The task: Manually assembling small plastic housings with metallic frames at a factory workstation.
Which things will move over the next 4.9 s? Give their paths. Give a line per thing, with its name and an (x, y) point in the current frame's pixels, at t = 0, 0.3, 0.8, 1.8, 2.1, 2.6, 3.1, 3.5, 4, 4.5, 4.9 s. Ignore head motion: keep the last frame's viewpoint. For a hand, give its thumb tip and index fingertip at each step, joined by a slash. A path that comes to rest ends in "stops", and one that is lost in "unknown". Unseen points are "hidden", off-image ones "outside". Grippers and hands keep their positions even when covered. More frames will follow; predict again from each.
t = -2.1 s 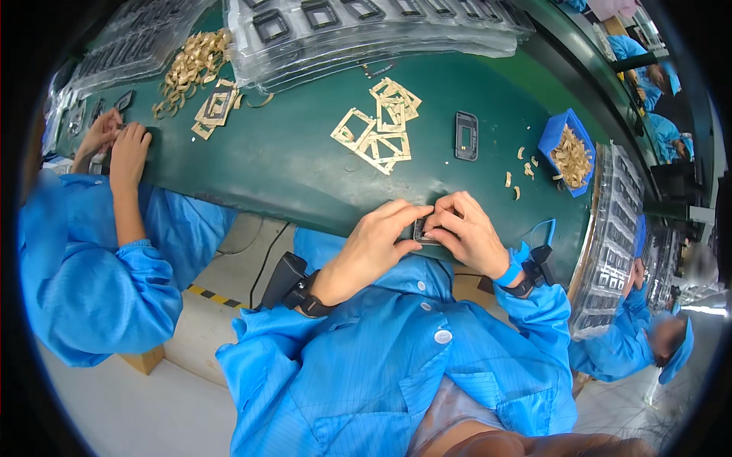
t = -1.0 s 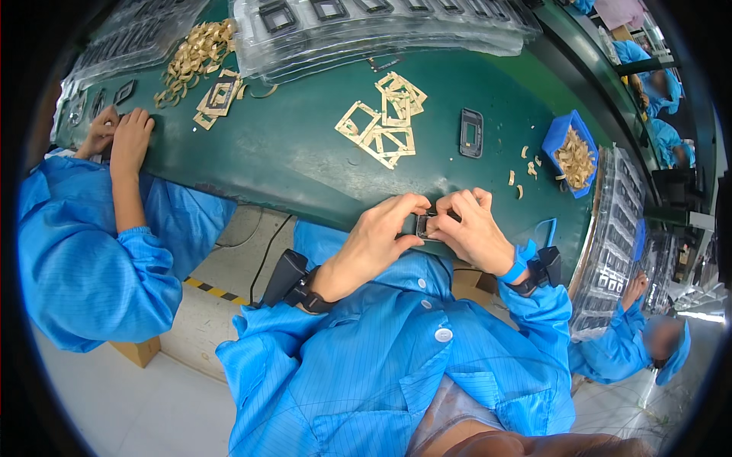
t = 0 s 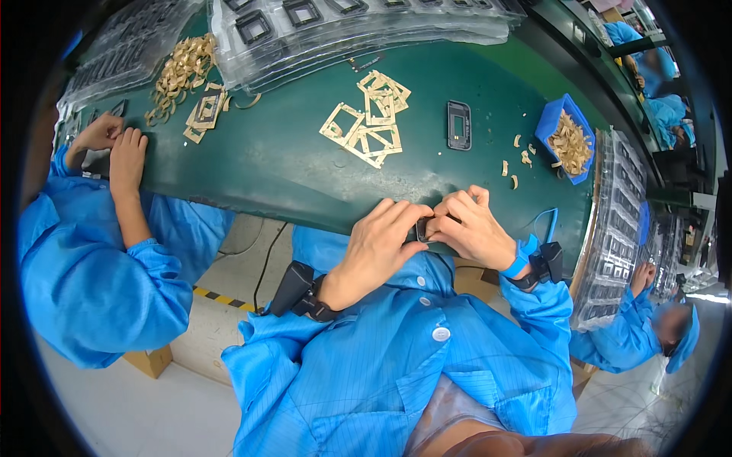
black plastic housing: (423, 230) (420, 229) (426, 230) (426, 231) (431, 232) (445, 227) (439, 224) (435, 223) (435, 227) (436, 222) (432, 221)
left hand: (421, 246)/(428, 214) (420, 246)/(423, 216) (426, 245)/(426, 217) (426, 243)/(426, 220) (428, 246)/(424, 221) (427, 248)/(433, 228) (427, 251)/(430, 229) (428, 247)/(433, 233) (424, 246)/(435, 237) (423, 241)/(425, 233) (422, 237)/(430, 230)
right hand: (434, 236)/(432, 233) (434, 236)/(427, 235) (436, 235)/(432, 235) (435, 233)/(434, 232) (439, 233)/(440, 228) (589, 174)/(591, 170) (483, 229)/(489, 205) (451, 242)/(448, 227) (457, 244)/(449, 235) (460, 242)/(453, 232) (452, 241)/(447, 233)

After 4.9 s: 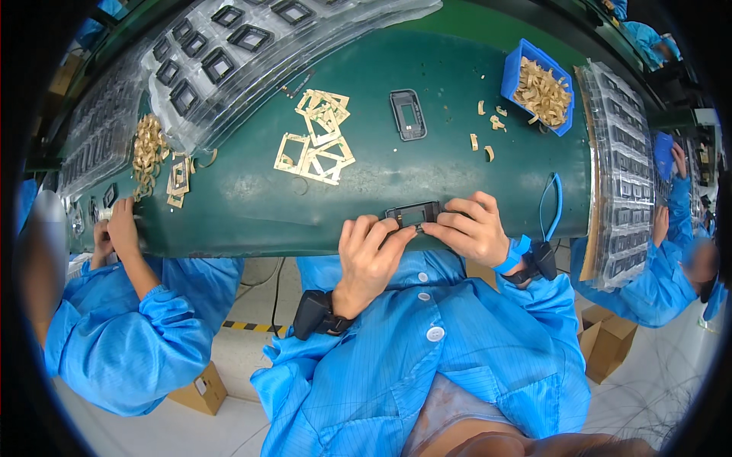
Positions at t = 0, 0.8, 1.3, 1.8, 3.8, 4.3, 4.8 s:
black plastic housing: (412, 217) (414, 216) (459, 99) (410, 88) hidden hidden hidden
black plastic housing: hidden hidden hidden hidden outside (420, 31) (412, 157)
black plastic housing: hidden hidden hidden hidden hidden (328, 80) (369, 208)
left hand: (407, 236)/(410, 228) (408, 235)/(404, 229) (377, 196)/(374, 190) (391, 134)/(388, 123) outside (314, 70)/(318, 56) (369, 228)/(357, 198)
right hand: (440, 232)/(430, 226) (435, 227)/(438, 223) (460, 124)/(473, 130) (420, 109)/(422, 95) outside (441, 44)/(420, 18) (416, 160)/(420, 132)

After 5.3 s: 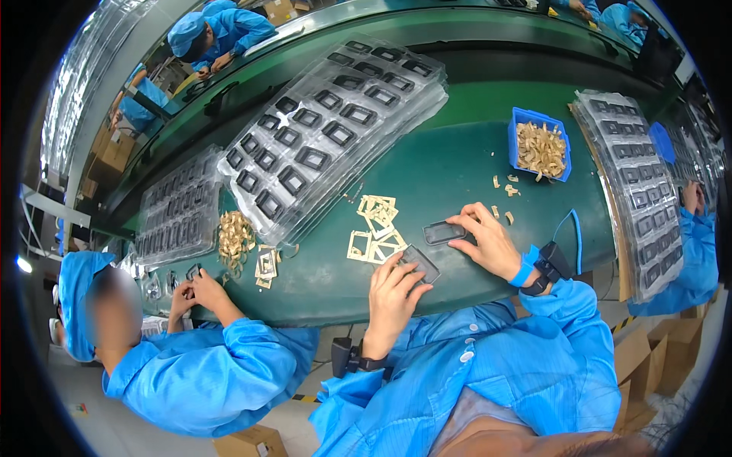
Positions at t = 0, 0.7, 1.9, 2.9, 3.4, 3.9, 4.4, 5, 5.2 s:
black plastic housing: (445, 233) (437, 220) stops
black plastic housing: (420, 265) hidden (451, 246) stops
thin black adhesive frame with tan backing: (390, 244) (388, 251) (433, 280) (443, 294) (441, 291) (426, 286) (433, 284) (437, 287) (446, 282)
left hand: (429, 287)/(421, 273) (391, 270)/(378, 259) (422, 293)/(422, 291) (438, 299)/(428, 296) (434, 300)/(425, 289) (423, 294)/(417, 287) (421, 296)/(430, 284) (411, 313)/(423, 288) (413, 313)/(428, 286)
right hand: (453, 246)/(451, 222) (403, 246)/(397, 236) (441, 296)/(444, 291) (455, 290)/(463, 284) (456, 276)/(457, 266) (442, 285)/(447, 278) (453, 289)/(450, 281) (466, 300)/(450, 283) (484, 289)/(465, 278)

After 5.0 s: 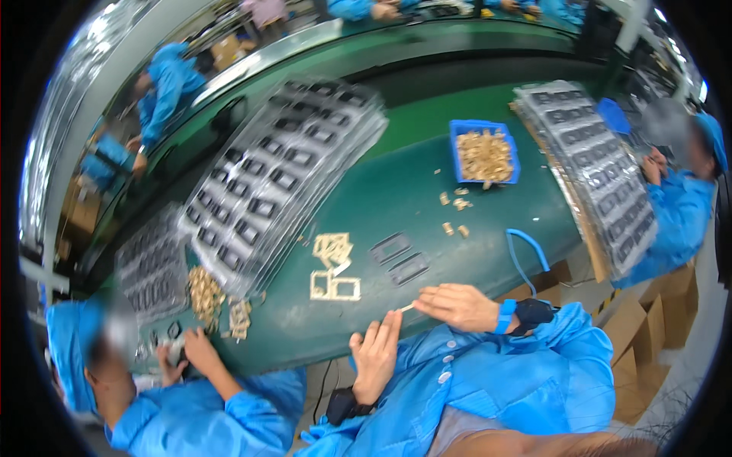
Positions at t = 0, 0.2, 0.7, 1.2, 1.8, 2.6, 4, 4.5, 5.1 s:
thin black adhesive frame with tan backing: (406, 307) (414, 301) (414, 319) (413, 313) (401, 312) (397, 306) (399, 309) (415, 313) (430, 332)
left hand: (386, 336)/(393, 310) (388, 336)/(397, 308) (411, 326)/(404, 322) (401, 324)/(395, 322) (393, 316)/(399, 311) (402, 319)/(405, 309) (409, 325)/(411, 323) (416, 333)/(418, 330) (421, 351)/(423, 348)
right hand: (437, 314)/(417, 301) (453, 301)/(432, 294) (427, 316)/(429, 309) (430, 307)/(427, 294) (415, 328)/(414, 323) (417, 314)/(412, 305) (464, 220)/(467, 219) (505, 154)/(498, 146) (435, 318)/(432, 314)

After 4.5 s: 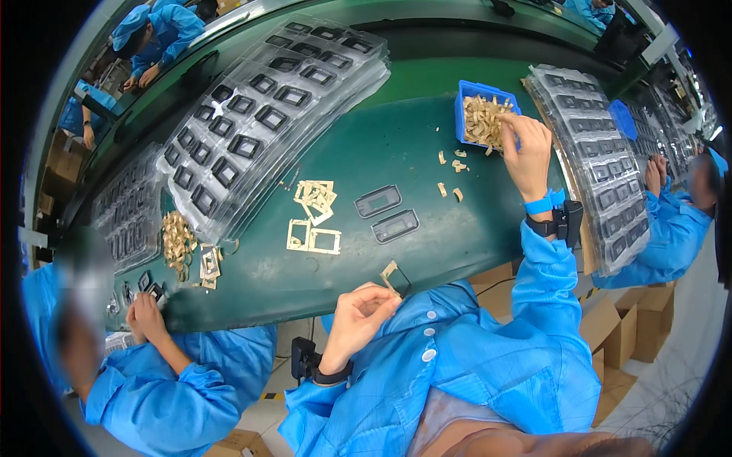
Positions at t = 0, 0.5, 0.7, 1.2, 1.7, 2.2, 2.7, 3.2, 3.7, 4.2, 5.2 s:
black plastic housing: (395, 226) (395, 226) (395, 226) (395, 226) (395, 226) (395, 226) (395, 226) (395, 226) (395, 226) (395, 226) (397, 272)
thin black adhesive frame with tan backing: (396, 279) (411, 301) (401, 300) (392, 248) (407, 260) (403, 258) (425, 293) (429, 308) (431, 312) (429, 283) (405, 269)
left hand: (395, 301)/(398, 298) (399, 321)/(402, 318) (387, 311)/(392, 308) (386, 270)/(390, 266) (401, 280)/(403, 275) (392, 274)/(400, 272) (394, 296)/(405, 288) (407, 307)/(418, 298) (409, 308)/(420, 302) (396, 262)/(394, 238) (394, 296)/(382, 283)
right hand: (510, 127)/(503, 117) (418, 286)/(415, 282) (413, 294)/(413, 296) (405, 262)/(407, 266) (412, 278)/(413, 269) (418, 269)/(422, 263) (516, 123)/(515, 118) (430, 290)/(432, 281) (431, 296)/(431, 289) (438, 271)/(438, 269) (419, 262)/(424, 266)

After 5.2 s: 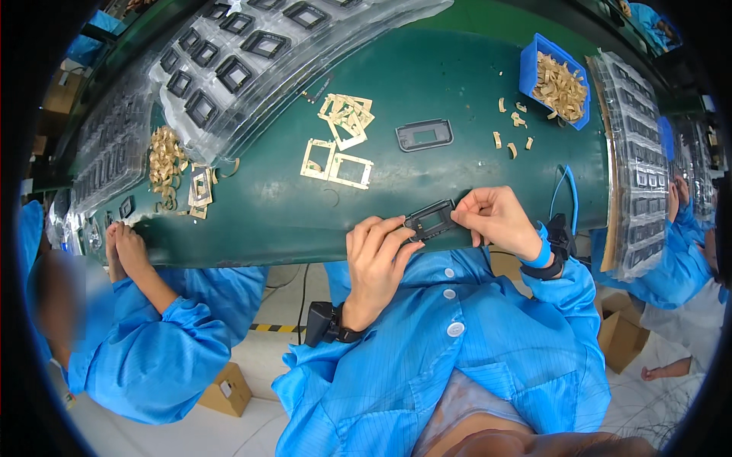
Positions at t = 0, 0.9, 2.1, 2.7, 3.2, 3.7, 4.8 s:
left hand: (418, 246)/(409, 230) (419, 247)/(422, 226) (415, 248)/(425, 231) (415, 249)/(421, 230) (418, 248)/(421, 232) (420, 245)/(413, 224) (422, 242)/(431, 212)
right hand: (454, 214)/(457, 220) (454, 214)/(457, 218) (453, 214)/(460, 219) (453, 214)/(460, 219) (466, 205)/(466, 193) (449, 228)/(441, 202) (449, 230)/(441, 200)

